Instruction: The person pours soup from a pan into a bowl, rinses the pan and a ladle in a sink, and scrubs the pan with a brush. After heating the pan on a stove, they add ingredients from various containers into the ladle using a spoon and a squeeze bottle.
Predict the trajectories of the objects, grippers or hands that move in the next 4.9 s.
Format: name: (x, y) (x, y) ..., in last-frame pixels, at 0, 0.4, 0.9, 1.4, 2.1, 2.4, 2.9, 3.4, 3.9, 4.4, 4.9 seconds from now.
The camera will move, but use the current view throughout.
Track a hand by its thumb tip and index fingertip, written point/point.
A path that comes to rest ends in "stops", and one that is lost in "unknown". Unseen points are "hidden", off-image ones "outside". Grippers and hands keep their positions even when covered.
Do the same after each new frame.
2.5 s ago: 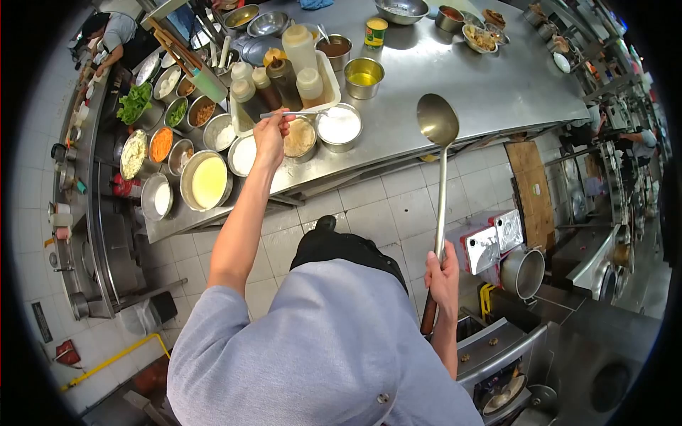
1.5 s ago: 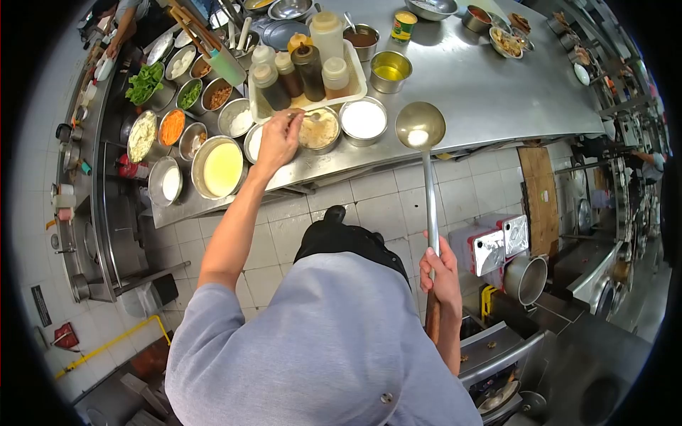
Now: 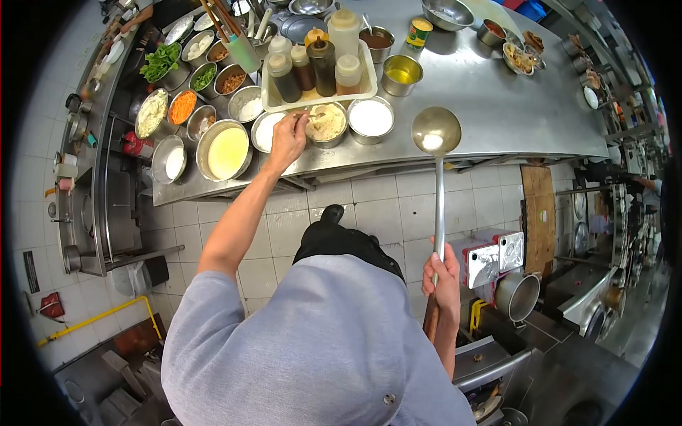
long steel ladle with wooden grip: (440, 200) (440, 201) (433, 207) (386, 199) (356, 194) (351, 195) (344, 196) (347, 199) (339, 194) (325, 194) (331, 191)
small metal spoon: (308, 116) (295, 111) (300, 117) (287, 105) (286, 100) (286, 102) (287, 103) (291, 101) (285, 101) (294, 109) (244, 115)
left hand: (305, 116)/(306, 114) (279, 108)/(286, 109) (289, 109)/(294, 112) (278, 99)/(285, 101) (275, 92)/(282, 95) (274, 94)/(281, 95) (275, 95)/(282, 98) (280, 91)/(287, 95) (272, 92)/(279, 95) (282, 106)/(289, 105) (237, 117)/(242, 115)
right hand: (435, 254)/(432, 238) (436, 256)/(432, 239) (430, 262)/(426, 246) (374, 259)/(375, 242) (335, 255)/(341, 238) (331, 257)/(337, 239) (323, 257)/(331, 240) (324, 260)/(331, 243) (318, 255)/(327, 239) (311, 250)/(316, 236) (316, 250)/(320, 236)

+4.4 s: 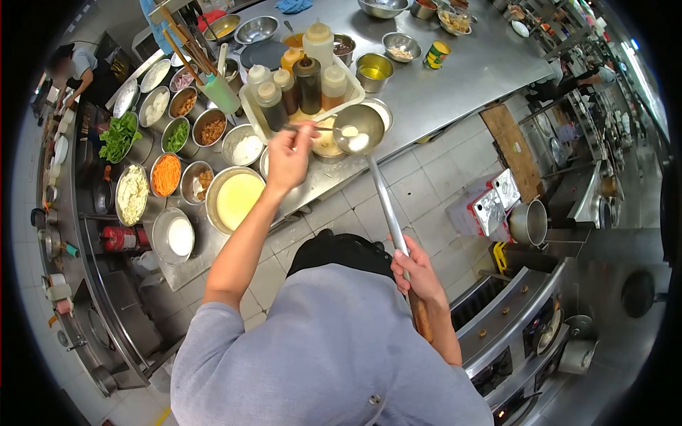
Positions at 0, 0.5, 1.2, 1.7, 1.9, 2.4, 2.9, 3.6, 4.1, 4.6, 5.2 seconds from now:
long steel ladle with wooden grip: (384, 197) (385, 193) (380, 194) (374, 191) (376, 190) (381, 185) (378, 180) (366, 181) (347, 192) (389, 196) (394, 192)
small metal spoon: (322, 129) (262, 153) (258, 166) (248, 166) (249, 165) (250, 163) (246, 171) (252, 165) (263, 154) (287, 171) (288, 169)
left hand: (310, 129)/(314, 127) (256, 157)/(258, 154) (234, 167)/(244, 167) (228, 170)/(236, 166) (228, 170)/(236, 165) (229, 170)/(236, 165) (225, 178)/(232, 173) (229, 170)/(239, 168) (262, 163)/(261, 160) (281, 181)/(290, 165) (287, 99)/(270, 94)
right hand: (397, 251)/(389, 239) (399, 249)/(391, 237) (400, 249)/(391, 236) (399, 246)/(389, 233) (401, 244)/(391, 231) (409, 237)/(398, 225) (408, 230)/(397, 219) (397, 233)/(386, 221) (381, 243)/(369, 232) (407, 250)/(397, 237) (409, 250)/(399, 236)

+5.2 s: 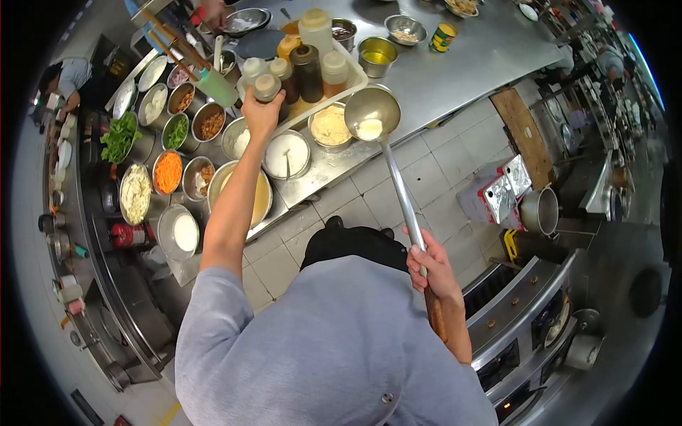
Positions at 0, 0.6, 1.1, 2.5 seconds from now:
long steel ladle with wooden grip: (399, 184) (398, 177) (394, 174) (405, 167)
small metal spoon: (288, 163) (288, 163) (288, 163) (276, 152)
squeeze bottle of dark sauce with pale cap: (271, 99) (298, 108) (293, 111) (274, 103)
left hand: (284, 89)/(267, 84) (320, 129)/(324, 92) (312, 123)/(318, 85) (275, 159)/(272, 155)
right hand: (414, 247)/(404, 230) (416, 247)/(407, 227) (415, 245)/(403, 225) (428, 228)/(415, 213)

